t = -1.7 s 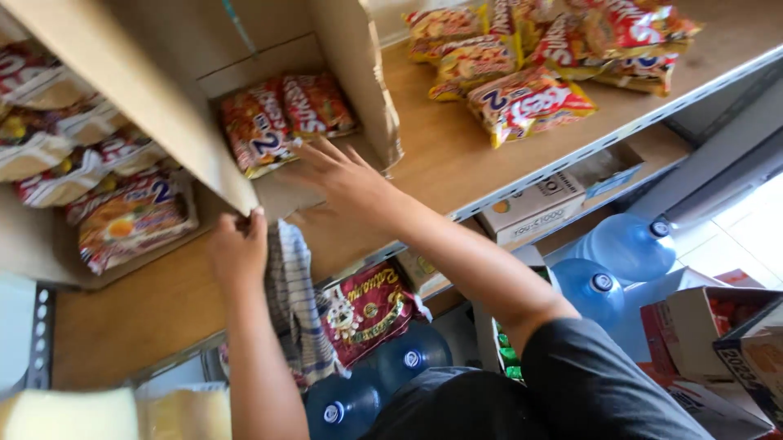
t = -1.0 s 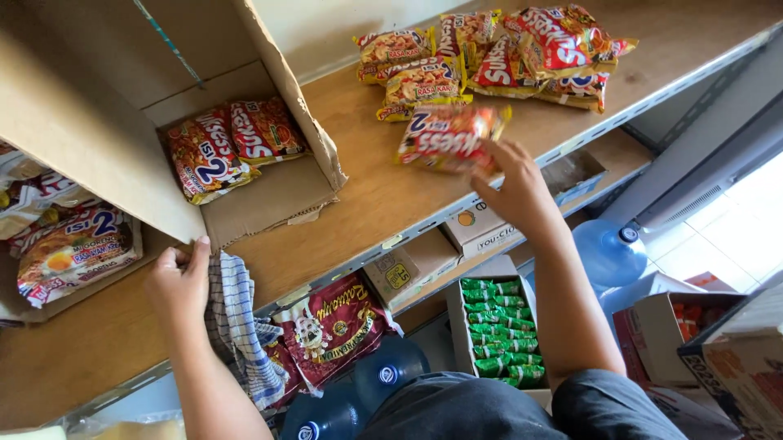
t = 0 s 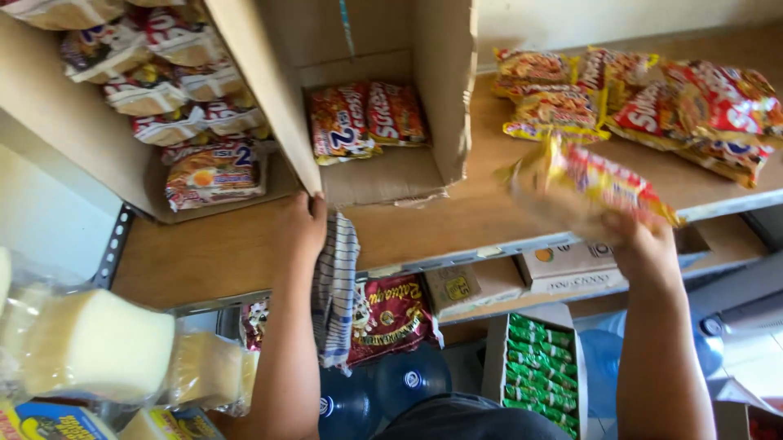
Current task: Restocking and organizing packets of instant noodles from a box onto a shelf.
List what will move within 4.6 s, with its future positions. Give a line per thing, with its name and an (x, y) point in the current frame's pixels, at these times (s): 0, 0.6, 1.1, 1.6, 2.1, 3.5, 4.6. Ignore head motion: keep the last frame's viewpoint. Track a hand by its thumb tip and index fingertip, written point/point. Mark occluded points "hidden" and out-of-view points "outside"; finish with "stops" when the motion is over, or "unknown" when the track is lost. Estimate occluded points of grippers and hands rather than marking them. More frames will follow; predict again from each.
red Sukses noodle packet: (587, 186) (371, 74) (380, 81) (393, 77) (387, 81) stops
red Sukses noodle packet: (724, 100) (724, 100) (724, 100) (724, 100) (724, 100) (618, 143) (319, 94)
right hand: (609, 216)/(605, 194) (359, 109)/(362, 50) (349, 78)/(361, 51) (360, 81)/(359, 56) (599, 159)/(635, 108) (580, 248)/(591, 178) (356, 172)/(345, 135)

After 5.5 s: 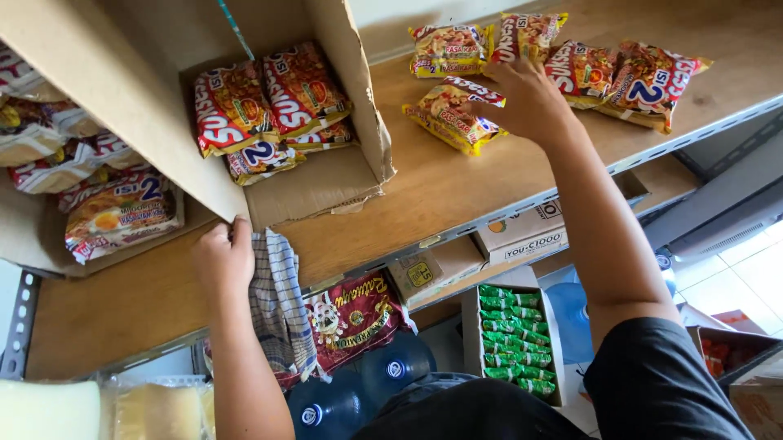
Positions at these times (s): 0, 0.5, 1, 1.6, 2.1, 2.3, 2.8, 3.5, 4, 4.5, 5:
yellow-edged Sukses noodle packet: (455, 114) (449, 142) (501, 115) (183, 56) (204, 67) stops
yellow-edged Sukses noodle packet: (449, 50) (449, 50) (449, 50) (449, 50) (449, 50) (449, 50) (415, 58) (465, 69) (371, 202) (203, 98) (168, 1)
blue and white checked cloth: (280, 303) (280, 303) (280, 303) (280, 303) (280, 303) (307, 290) (360, 241) (380, 213) (372, 229) stops
left hand: (243, 214)/(237, 235) (241, 216)/(238, 234) (245, 213)/(245, 230) (244, 211)/(247, 224) (232, 227)/(205, 226) (292, 238)/(271, 238) (432, 187)/(432, 162) (445, 160)/(425, 108) (333, 214)/(276, 175) (204, 151)/(99, 145) (210, 147)/(181, 120)
right hand: (462, 117)/(483, 68) (435, 196)/(443, 112) (512, 137)/(505, 103) (183, 108)/(165, 24) (305, 133)/(313, 109) (434, 39)/(448, 13) (415, 82)/(415, 10) (476, 113)/(470, 21) (430, 281)/(374, 174) (248, 124)/(203, 55) (191, 24)/outside

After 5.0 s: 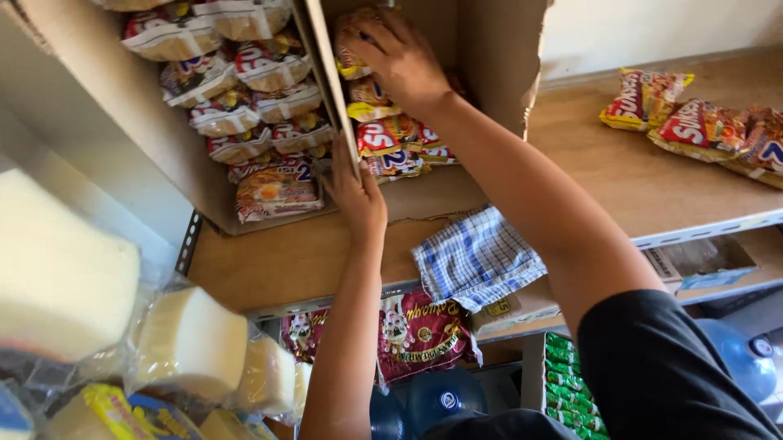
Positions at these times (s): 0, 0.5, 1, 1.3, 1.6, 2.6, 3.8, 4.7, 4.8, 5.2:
yellow-edged Sukses noodle packet: (365, 44) (362, 49) (403, 63) stops
yellow-edged Sukses noodle packet: (645, 98) (645, 98) (639, 110) (636, 117) (605, 115) (511, 245) (373, 25) (381, 30) stops
red Sukses noodle packet: (763, 147) (763, 147) (763, 147) (763, 147) (763, 147) (763, 147) (763, 147) (763, 147) (763, 147) outside
left hand: (361, 163)/(344, 137) (359, 166)/(331, 148) (376, 184)/(355, 173) (383, 195)/(369, 187) (397, 186)/(384, 181) (498, 251)/(481, 207) (463, 181)/(434, 139) (404, 109)/(400, 62) (409, 103)/(400, 55) (434, 103)/(421, 55)
right hand: (375, 63)/(348, 38) (346, 96)/(332, 42) (604, 101)/(626, 66) (586, 123)/(643, 82) (571, 125)/(604, 92) (562, 313)/(529, 209) (378, 50)/outside outside outside (737, 208)/(782, 154)

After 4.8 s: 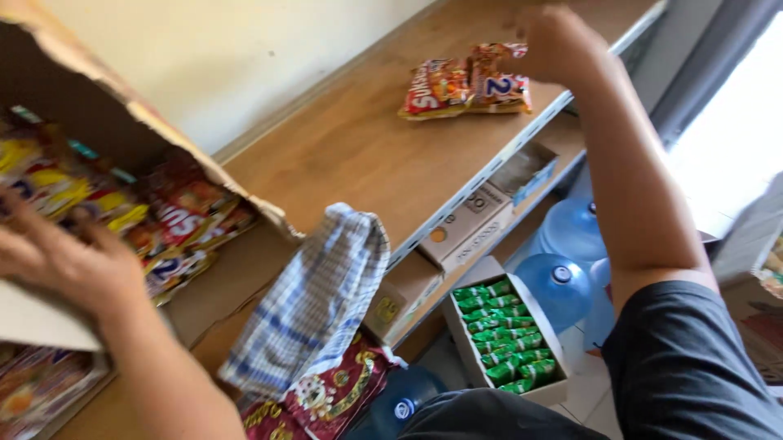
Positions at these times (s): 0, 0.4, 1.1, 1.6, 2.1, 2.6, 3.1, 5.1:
red Sukses noodle packet: (500, 79) (511, 71) (447, 92) (106, 183) (174, 163) (154, 177) stops
red Sukses noodle packet: (438, 89) (438, 89) (438, 89) (438, 89) (438, 89) (438, 89) (410, 83) (60, 160)
left hand: (88, 227)/(13, 196) (110, 216)/(32, 187) (117, 226)/(50, 203) (159, 216)/(41, 200) (143, 216)/(29, 197) (127, 226)/(32, 205) (115, 228)/(39, 203) (91, 235)/outside
right hand: (496, 70)/(505, 23) (477, 126)/(481, 64) (512, 120)/(493, 73) (141, 245)/(51, 222) (165, 199)/(111, 147) (172, 247)/(154, 218) (379, 117)/(400, 53) (90, 189)/(45, 147)

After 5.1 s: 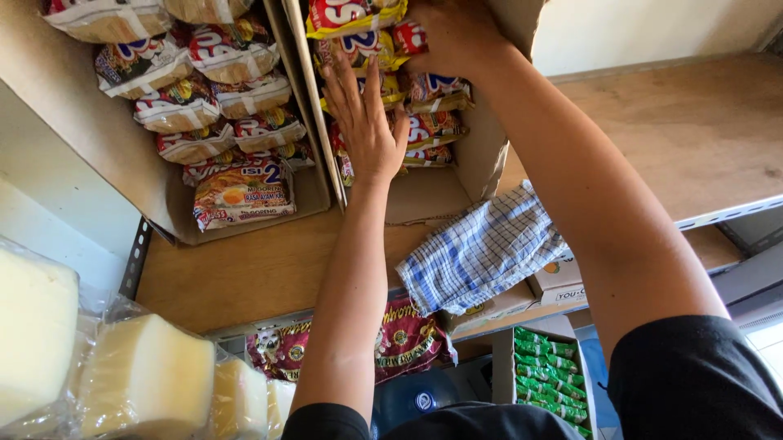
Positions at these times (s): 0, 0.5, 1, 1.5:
blue and white checked cloth: (483, 253) (483, 253) (459, 254) (486, 363)
left hand: (400, 103)/(371, 61) (401, 100)/(378, 61) (428, 114)/(419, 73) (572, 343)/(583, 288)
right hand: (414, 69)/(414, 22) (416, 78)/(420, 17) (492, 249)/(526, 208) (549, 343)/(541, 324)

